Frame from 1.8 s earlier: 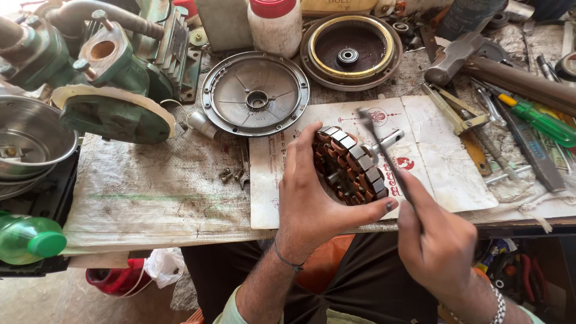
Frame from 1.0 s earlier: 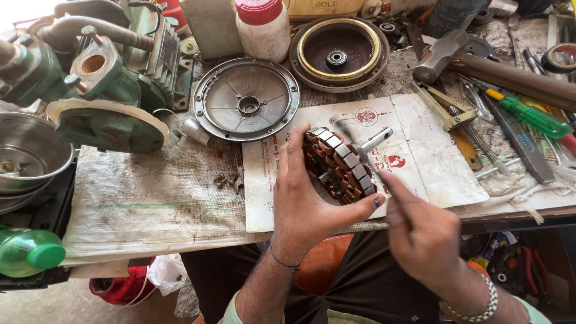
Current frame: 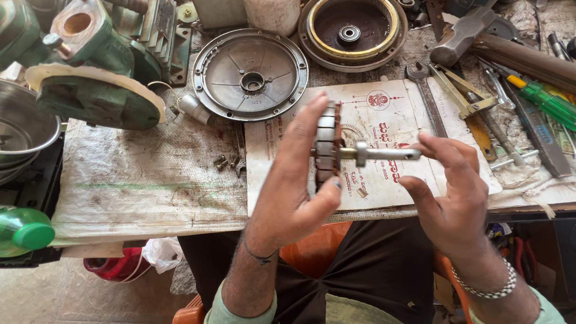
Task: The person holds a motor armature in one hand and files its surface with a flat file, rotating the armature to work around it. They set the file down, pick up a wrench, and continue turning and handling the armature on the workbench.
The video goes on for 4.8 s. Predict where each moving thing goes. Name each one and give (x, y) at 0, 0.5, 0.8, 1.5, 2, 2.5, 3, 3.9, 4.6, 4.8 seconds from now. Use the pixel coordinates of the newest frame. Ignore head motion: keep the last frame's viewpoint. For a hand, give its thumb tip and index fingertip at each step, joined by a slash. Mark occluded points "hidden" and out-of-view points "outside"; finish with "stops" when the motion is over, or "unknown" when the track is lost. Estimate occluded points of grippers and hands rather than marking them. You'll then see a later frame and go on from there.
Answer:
copper-wound motor armature with steel shaft: (331, 151) (339, 149) (346, 150) (331, 143) stops
left hand: (328, 188)/(317, 104) (339, 183)/(327, 103) (347, 181)/(331, 103) (337, 167)/(311, 99) (340, 165)/(313, 99) (335, 170)/(310, 101) (337, 170)/(312, 101) stops
right hand: (396, 180)/(430, 130) (368, 171)/(372, 135) (375, 174)/(384, 131) (361, 194)/(372, 182) (446, 131)/(449, 112) (458, 88)/(457, 88) (452, 82)/(453, 67) (370, 164)/(370, 129) (365, 169)/(373, 122) (365, 161)/(368, 134)

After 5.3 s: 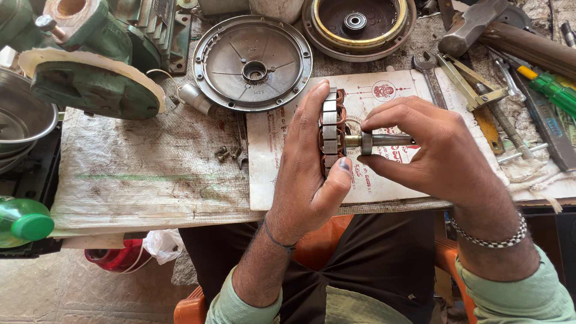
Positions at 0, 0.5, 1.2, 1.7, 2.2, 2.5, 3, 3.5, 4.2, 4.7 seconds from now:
copper-wound motor armature with steel shaft: (335, 138) (338, 138) (328, 135) (339, 125) (347, 109) (343, 111) (340, 130) (356, 119) (346, 130) (341, 127)
steel open-ended wrench: (439, 100) (439, 100) (439, 100) (439, 100) (439, 100) (439, 100) (439, 100) (439, 100) (442, 108) (476, 90)
left hand: (341, 167)/(316, 93) (341, 168)/(319, 94) (337, 160)/(308, 91) (362, 153)/(311, 109) (357, 148)/(328, 137) (349, 147)/(328, 138) (370, 182)/(313, 117) (367, 153)/(339, 106) (379, 161)/(324, 95) (364, 183)/(342, 90)
right hand: (365, 158)/(369, 125) (364, 160)/(365, 122) (399, 152)/(410, 130) (401, 123)/(409, 112) (401, 115)/(411, 114) (401, 119)/(406, 121) (411, 125)/(423, 157) (443, 111)/(457, 103) (437, 138)/(463, 127) (476, 110)/(477, 104)

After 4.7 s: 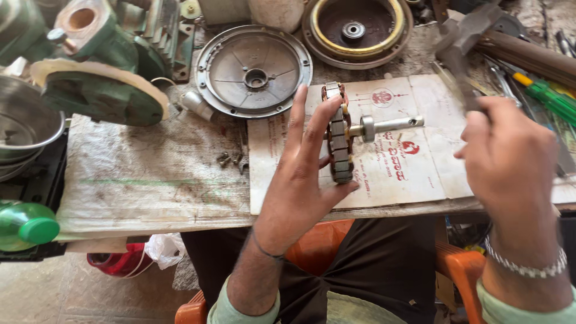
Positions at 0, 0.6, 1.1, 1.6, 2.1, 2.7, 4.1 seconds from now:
copper-wound motor armature with steel shaft: (340, 133) (332, 140) (343, 141) (347, 139) (346, 144) (364, 148) (363, 147)
steel open-ended wrench: (470, 97) (380, 146) (425, 170) (388, 136) (445, 101) stops
left hand: (364, 188)/(340, 97) (375, 172)/(317, 106) (378, 180)/(331, 109) (376, 181)/(334, 105) (365, 187)/(342, 109) (370, 187)/(369, 116) (368, 192)/(368, 115)
right hand: (474, 116)/(475, 109) (396, 171)/(402, 151) (411, 179)/(419, 151) (412, 167)/(413, 141) (450, 131)/(463, 94) (392, 149)/(387, 128) (386, 161)/(386, 117)

